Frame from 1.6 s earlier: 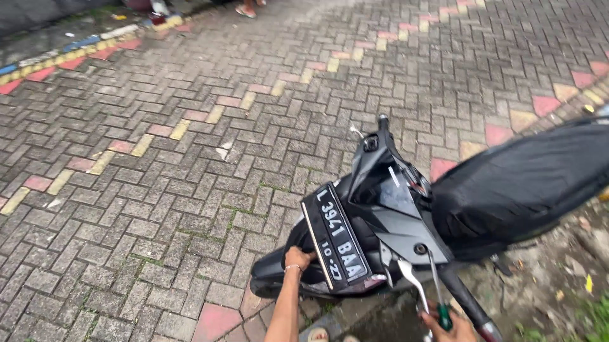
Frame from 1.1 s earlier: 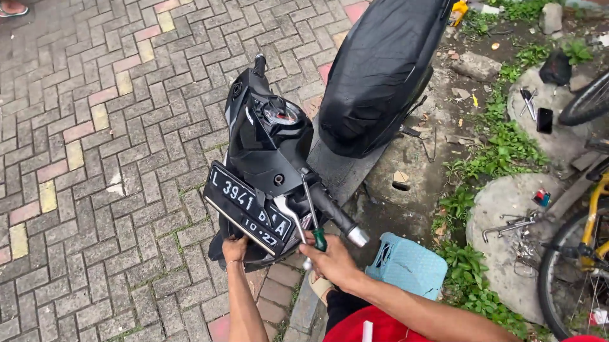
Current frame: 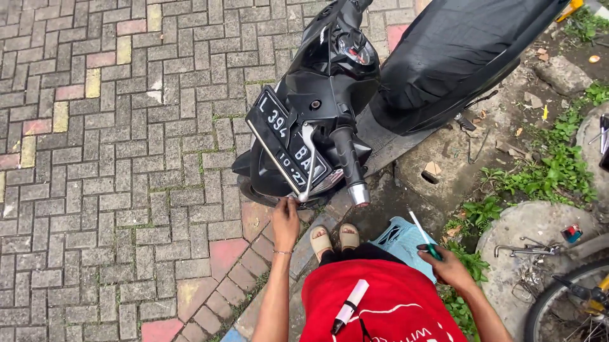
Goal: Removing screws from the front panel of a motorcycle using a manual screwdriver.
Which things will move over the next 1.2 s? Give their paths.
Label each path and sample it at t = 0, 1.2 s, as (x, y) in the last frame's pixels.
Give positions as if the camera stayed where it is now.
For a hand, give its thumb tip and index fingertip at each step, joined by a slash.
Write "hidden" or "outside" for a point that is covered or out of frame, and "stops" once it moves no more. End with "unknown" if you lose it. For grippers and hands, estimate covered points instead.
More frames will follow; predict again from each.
green-handled screwdriver: (425, 238) (461, 123)
left hand: (292, 200)/(299, 206) (348, 165)/(335, 143)
right hand: (420, 252)/(418, 254) (485, 130)/(469, 122)

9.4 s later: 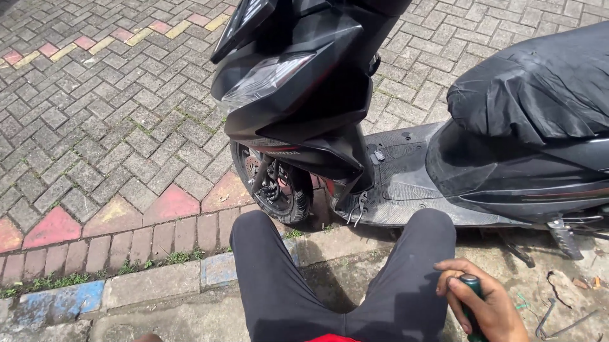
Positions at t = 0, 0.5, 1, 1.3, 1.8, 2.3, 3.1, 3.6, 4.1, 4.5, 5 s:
green-handled screwdriver: (472, 306) (467, 256) (425, 244) (430, 217) (421, 229) (414, 196) (420, 169) (429, 158) (475, 1) outside outside
right hand: (452, 280)/(437, 269) (476, 241)/(454, 212) (429, 247)/(423, 222) (444, 221)/(449, 201) (440, 236)/(449, 217) (440, 197)/(443, 180) (450, 168)/(459, 147) (462, 160)/(475, 137) outside outside outside

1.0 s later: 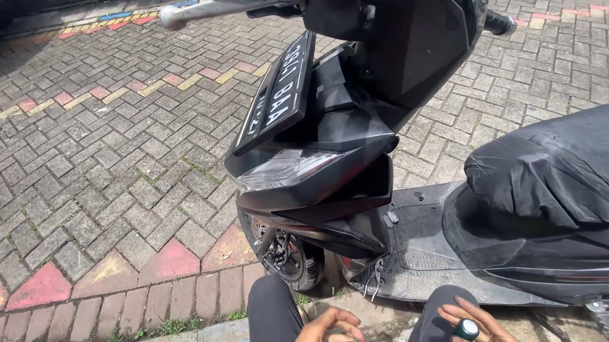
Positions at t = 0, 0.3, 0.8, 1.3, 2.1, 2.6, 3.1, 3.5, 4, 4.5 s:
green-handled screwdriver: (463, 332) (472, 306) (460, 317) (453, 283) (469, 266) (484, 263) (532, 106) (473, 93) (468, 89) (484, 112)
left hand: (335, 308)/(357, 322) (360, 168)/(364, 162) (335, 83)/(356, 84) (337, 93)/(346, 82) (335, 83)/(352, 87) (334, 91)/(343, 99) (347, 84)/(359, 92) (334, 80)/(360, 90) (335, 80)/(359, 89) (343, 87)/(357, 87)
right hand: (469, 336)/(457, 301) (488, 313)/(492, 289) (484, 328)/(492, 305) (484, 288)/(486, 267) (506, 270)/(512, 244) (526, 270)/(537, 243) outside (535, 88)/(568, 73) (529, 83)/(559, 67) (560, 39)/(560, 32)

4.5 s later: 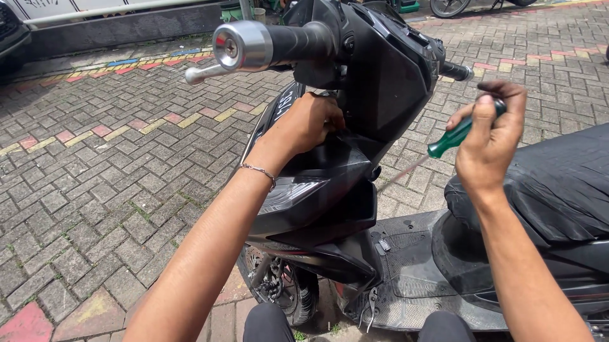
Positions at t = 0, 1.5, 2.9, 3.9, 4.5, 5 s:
green-handled screwdriver: (440, 147) (380, 168) (379, 171) (398, 167) (399, 173) (398, 176)
left hand: (328, 129)/(340, 128) (263, 153)/(261, 142) (257, 158)/(254, 143) (332, 134)/(326, 120) (329, 134)/(340, 117) (334, 141)/(344, 125)
right hand: (485, 94)/(485, 89) (339, 133)/(338, 124) (326, 132)/(335, 125) (341, 139)/(342, 128) (343, 136)/(343, 127) (345, 136)/(339, 131)

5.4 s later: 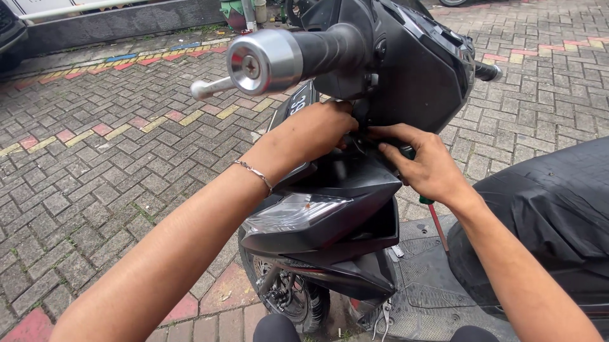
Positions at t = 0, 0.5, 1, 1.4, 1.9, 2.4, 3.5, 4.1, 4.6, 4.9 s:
green-handled screwdriver: (428, 200) (494, 128) (448, 117) (451, 112) (451, 112) (450, 112) (429, 88) (427, 85) (421, 88) (429, 94)
right hand: (382, 147)/(369, 136) (563, 104)/(608, 68) (499, 95)/(534, 89) (504, 90)/(541, 86) (505, 88)/(543, 81) (502, 89)/(539, 83) (455, 35)/(467, 32) (468, 47)/(459, 37) (443, 41)/(464, 47) (447, 82)/(469, 69)

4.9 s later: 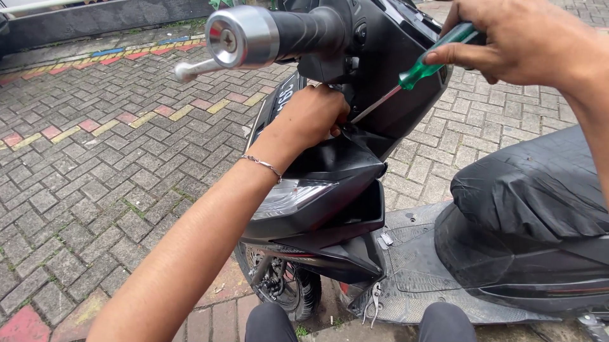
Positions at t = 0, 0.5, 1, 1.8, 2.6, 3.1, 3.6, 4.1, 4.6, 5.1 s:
green-handled screwdriver: (414, 74) (406, 72) (398, 76) (404, 72) (405, 82) (407, 83) (405, 84) (415, 90) (409, 81) (402, 84)
left hand: (324, 130)/(334, 123) (335, 124)/(344, 108) (366, 114)/(355, 106) (326, 131)/(327, 120) (327, 133)/(329, 119) (328, 132)/(330, 118) (331, 132)/(333, 117) (328, 131)/(332, 117) (328, 126)/(335, 118) (333, 133)/(332, 123)
right hand: (430, 60)/(451, 49) (427, 78)/(441, 38) (420, 80)/(415, 43) (421, 82)/(415, 51) (403, 73)/(434, 63) (405, 81)/(424, 69) (403, 87)/(414, 72) (420, 92)/(431, 97) (423, 88)/(411, 77) (425, 84)/(428, 76)

